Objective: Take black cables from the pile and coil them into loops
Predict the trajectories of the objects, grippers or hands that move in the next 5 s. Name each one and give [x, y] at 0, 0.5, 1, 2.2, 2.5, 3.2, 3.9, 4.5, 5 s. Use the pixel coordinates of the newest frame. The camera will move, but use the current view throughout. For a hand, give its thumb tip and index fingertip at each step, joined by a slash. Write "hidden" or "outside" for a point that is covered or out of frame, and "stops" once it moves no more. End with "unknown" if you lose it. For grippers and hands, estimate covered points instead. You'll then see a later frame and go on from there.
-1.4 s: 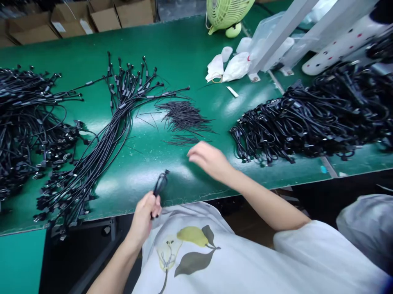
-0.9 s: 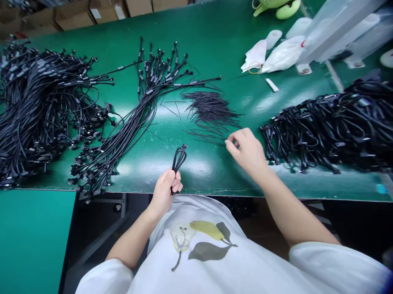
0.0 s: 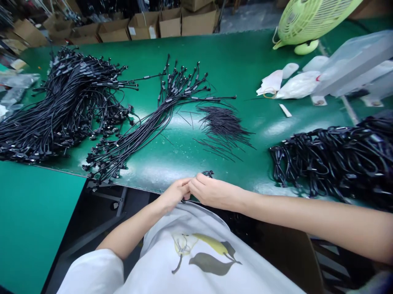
black cable: [198, 183] [188, 165] [192, 164] [183, 176] [195, 173] [194, 171] [203, 177] hidden hidden
left hand: [198, 186]/[193, 191] [190, 170]/[192, 164] [187, 183]/[200, 185] [190, 177]/[190, 170] [191, 175]/[196, 173] [199, 177]/[195, 159] [206, 178]/[205, 166] [167, 167]/[169, 159] [166, 120]/[153, 106]
right hand: [197, 190]/[197, 195] [191, 168]/[192, 175] [197, 169]/[195, 175] [194, 176]/[194, 183] [192, 178]/[198, 189] [199, 178]/[191, 170] [202, 178]/[207, 173] unknown

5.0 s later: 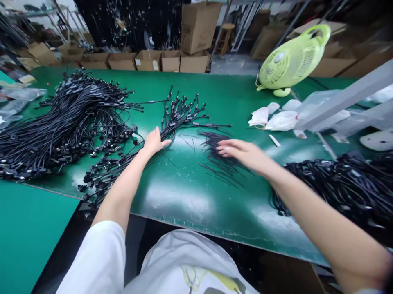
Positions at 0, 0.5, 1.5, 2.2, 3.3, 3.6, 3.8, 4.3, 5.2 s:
black cable: hidden hidden [161, 120] [172, 138] [195, 187] [174, 165] [196, 194] [191, 189] [188, 187]
bundle of straight black cables: [154, 143] [155, 135] [143, 135] [143, 140] stops
left hand: [169, 143]/[158, 129] [160, 124]/[162, 124] [151, 129]/[158, 131] [114, 170]/[126, 167] [167, 195]/[174, 203] [157, 174]/[161, 163] [197, 206]/[200, 207] [183, 181]/[186, 198] [179, 183]/[184, 201]
right hand: [225, 148]/[221, 145] [183, 101]/[182, 103] [163, 100]/[168, 104] [215, 190]/[209, 195] [217, 186]/[215, 181] [218, 198]/[212, 199] [203, 214]/[203, 220] [204, 179]/[201, 188] [204, 176]/[200, 187]

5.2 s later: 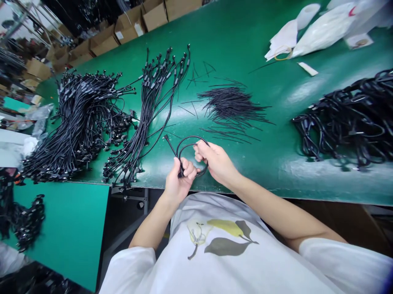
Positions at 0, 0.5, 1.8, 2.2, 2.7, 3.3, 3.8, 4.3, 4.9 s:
black cable: [187, 155] [184, 157] [202, 171] [208, 171] [203, 165] [179, 150] [184, 152] [196, 157] [201, 167]
left hand: [178, 154]/[186, 169] [190, 163]/[189, 161] [205, 174]/[209, 183] [214, 176]/[219, 182] [201, 160]/[205, 169] [180, 152]/[185, 151] [187, 157]/[192, 160] [197, 168]/[196, 158] [196, 173]/[201, 175]
right hand: [199, 140]/[200, 152] [191, 143]/[183, 148] [195, 135]/[194, 149] [197, 140]/[199, 154] [208, 133]/[202, 143] [190, 166]/[191, 165] [197, 162]/[197, 147] [201, 153]/[196, 139] [210, 162]/[198, 163]

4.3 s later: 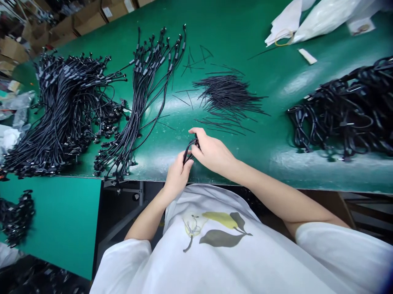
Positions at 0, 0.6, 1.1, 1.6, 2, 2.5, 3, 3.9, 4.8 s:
black cable: [190, 149] [195, 159] [194, 173] [191, 178] [182, 151] [185, 148] [195, 150] [198, 173] [204, 161]
left hand: [191, 160]/[190, 150] [190, 165]/[195, 167] [196, 174]/[196, 179] [201, 168]/[199, 174] [186, 148]/[187, 151] [186, 150]/[188, 150] [196, 156]/[199, 160] [200, 165]/[197, 175] [197, 165]/[197, 172]
right hand: [195, 145]/[191, 131] [204, 154]/[192, 156] [198, 175]/[203, 172] [201, 166]/[201, 166] [192, 166]/[187, 163] [187, 173]/[180, 156] [197, 151]/[199, 135] [203, 165]/[193, 156] [212, 154]/[209, 148]

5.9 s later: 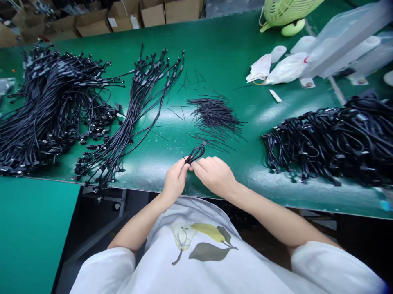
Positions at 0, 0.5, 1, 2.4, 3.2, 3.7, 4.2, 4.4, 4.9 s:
black cable: [194, 156] [191, 161] [188, 165] [181, 167] [221, 148] [267, 149] [263, 155] stops
black cable: hidden hidden hidden hidden hidden hidden [151, 135] [133, 124] [116, 108]
black cable: hidden hidden hidden hidden hidden hidden hidden [153, 115] [150, 104]
black twist tie: [189, 164] hidden hidden [183, 170] hidden hidden hidden hidden hidden
left hand: [188, 163]/[193, 164] [188, 172]/[184, 176] [188, 175]/[190, 169] [179, 160]/[191, 171] [185, 170]/[184, 154] [163, 161]/[164, 153] [139, 157]/[141, 158] [118, 159]/[122, 154] [101, 159]/[112, 170]
right hand: [194, 167]/[192, 168] [189, 173]/[184, 174] [192, 164]/[193, 169] [188, 170]/[189, 177] [236, 156]/[234, 146] [269, 159]/[271, 141] [162, 151]/[154, 140] [150, 95]/[147, 98] [96, 9]/[119, 25]

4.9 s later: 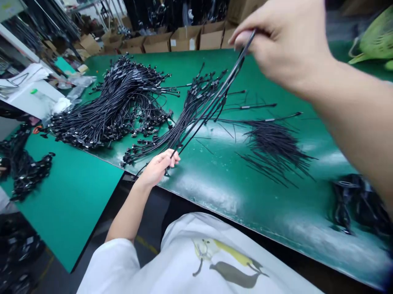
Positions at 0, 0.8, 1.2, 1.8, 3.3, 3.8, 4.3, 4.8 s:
black cable: [206, 114] [203, 169] [191, 150] [232, 177] [225, 181] [232, 188] [238, 190] [239, 213]
black cable: [212, 116] [245, 146] stops
left hand: [170, 155]/[171, 167] [185, 168]/[192, 156] [161, 152]/[168, 151] [227, 177]/[224, 186] [241, 195]/[235, 191] [244, 205]/[241, 202] [241, 195]/[237, 201] [247, 212]/[242, 220]
right hand: [244, 35]/[235, 47] [226, 167]/[225, 166] [268, 158]/[256, 156] [239, 171]/[236, 167] [236, 179]/[232, 168] [239, 174]/[227, 165] [260, 183]/[242, 175] [244, 214]/[250, 211]

